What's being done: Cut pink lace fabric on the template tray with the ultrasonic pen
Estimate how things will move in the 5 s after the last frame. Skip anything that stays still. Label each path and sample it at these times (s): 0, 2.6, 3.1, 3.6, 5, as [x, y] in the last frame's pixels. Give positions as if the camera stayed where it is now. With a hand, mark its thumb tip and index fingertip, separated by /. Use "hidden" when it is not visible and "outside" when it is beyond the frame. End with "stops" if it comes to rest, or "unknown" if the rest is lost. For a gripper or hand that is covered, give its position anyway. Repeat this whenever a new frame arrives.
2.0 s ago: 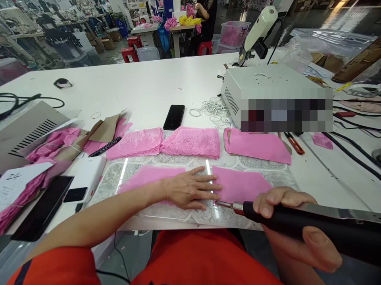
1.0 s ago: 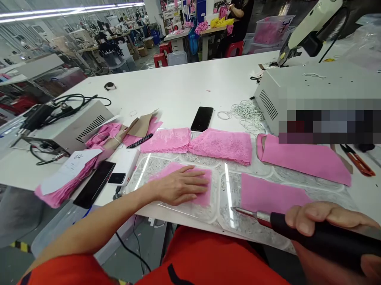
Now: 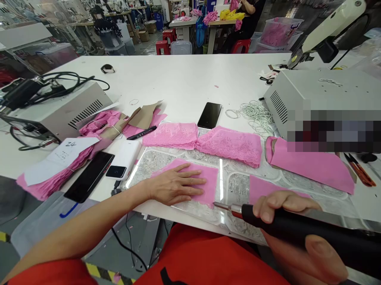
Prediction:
black ultrasonic pen: [307, 230] hidden hidden hidden [273, 197]

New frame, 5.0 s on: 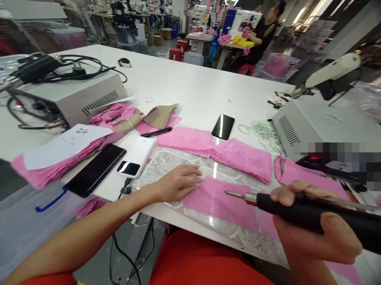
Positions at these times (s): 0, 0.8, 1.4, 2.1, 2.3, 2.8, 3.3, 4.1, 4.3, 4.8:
black ultrasonic pen: [313, 214] outside outside [299, 184] [286, 183] [282, 180] [336, 185] outside outside outside
left hand: [197, 189]/[203, 185] [204, 198]/[217, 190] [203, 194]/[216, 188] [196, 202]/[207, 194] [197, 203]/[205, 194] [197, 203]/[206, 194] [196, 198]/[207, 192] unknown
right hand: [319, 212]/[305, 193] [349, 208]/[340, 193] [347, 207]/[343, 192] [267, 172]/[266, 164] [257, 171]/[257, 164] [254, 170]/[255, 164] [296, 173]/[295, 166] [334, 189]/[331, 183] [328, 187]/[327, 184] [352, 202]/[348, 195]

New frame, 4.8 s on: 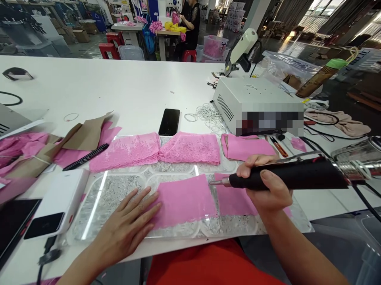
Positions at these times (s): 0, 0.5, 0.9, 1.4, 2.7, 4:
black ultrasonic pen: [289, 176] [286, 177] [306, 195] [304, 203] [247, 174] [221, 176]
left hand: [148, 219]/[163, 205] [148, 219]/[163, 205] [149, 220]/[163, 206] [149, 220]/[163, 206] [143, 230]/[157, 212] [144, 242]/[153, 221]
right hand: [261, 171]/[258, 165] [258, 175]/[254, 171] [280, 190]/[272, 182] [279, 198]/[270, 188] [221, 169]/[221, 165] [202, 171]/[203, 168]

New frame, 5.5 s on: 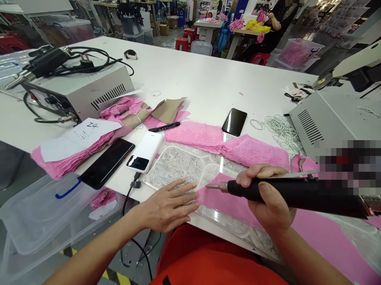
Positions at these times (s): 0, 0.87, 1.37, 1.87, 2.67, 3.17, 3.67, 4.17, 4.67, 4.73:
black ultrasonic pen: [295, 193] [282, 199] [311, 197] outside outside outside outside outside outside outside
left hand: [189, 218]/[199, 207] [188, 221]/[198, 210] [187, 221]/[200, 210] [257, 217]/[263, 217] [287, 225]/[292, 214] [292, 227]/[294, 216] [291, 243]/[292, 234] [287, 245]/[291, 236] [289, 247]/[292, 239] [292, 247]/[294, 238]
right hand: [259, 181]/[261, 177] [252, 189]/[250, 181] [290, 187]/[284, 177] outside outside outside outside outside outside outside

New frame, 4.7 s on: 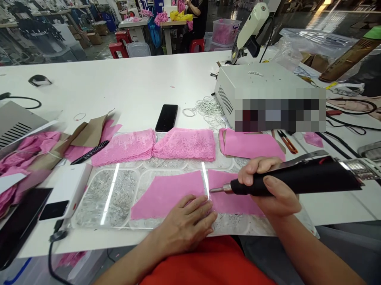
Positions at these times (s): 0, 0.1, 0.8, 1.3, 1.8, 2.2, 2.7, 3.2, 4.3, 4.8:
black ultrasonic pen: [292, 179] [292, 177] [328, 176] [324, 175] [356, 183] [346, 179] outside outside [368, 186] outside
left hand: [213, 226]/[217, 216] [214, 226]/[218, 215] [211, 193]/[216, 180] [211, 193]/[215, 180] [210, 191]/[215, 179] [209, 190]/[215, 178] [211, 190]/[215, 177] [210, 189]/[215, 177] [210, 189]/[216, 177] [206, 189]/[216, 177]
right hand: [265, 178]/[261, 173] [268, 176]/[263, 171] [295, 166]/[292, 161] [291, 165]/[289, 162] [321, 172]/[319, 165] [315, 168]/[314, 163] [360, 180]/[354, 175] [348, 176]/[346, 172] [330, 171]/[329, 168] outside

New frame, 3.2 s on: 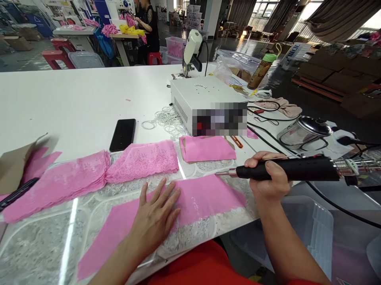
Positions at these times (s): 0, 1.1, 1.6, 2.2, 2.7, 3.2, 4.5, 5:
black ultrasonic pen: [291, 169] [279, 170] [316, 185] [323, 187] [330, 194] [363, 210] hidden hidden
pink lace fabric piece: [209, 196] [209, 196] [209, 196] [209, 196] [209, 196] [209, 196] [206, 190] [176, 203]
left hand: [177, 205]/[181, 190] [176, 205]/[182, 190] [174, 205]/[181, 189] [173, 206]/[181, 189] [173, 206]/[182, 189] [173, 205]/[182, 189] [250, 206]/[248, 210] [150, 204]/[149, 207]
right hand: [267, 165]/[266, 163] [255, 165]/[255, 162] [289, 176]/[287, 171] [297, 178]/[294, 173] [302, 183]/[300, 179] [329, 196]/[327, 190] unknown

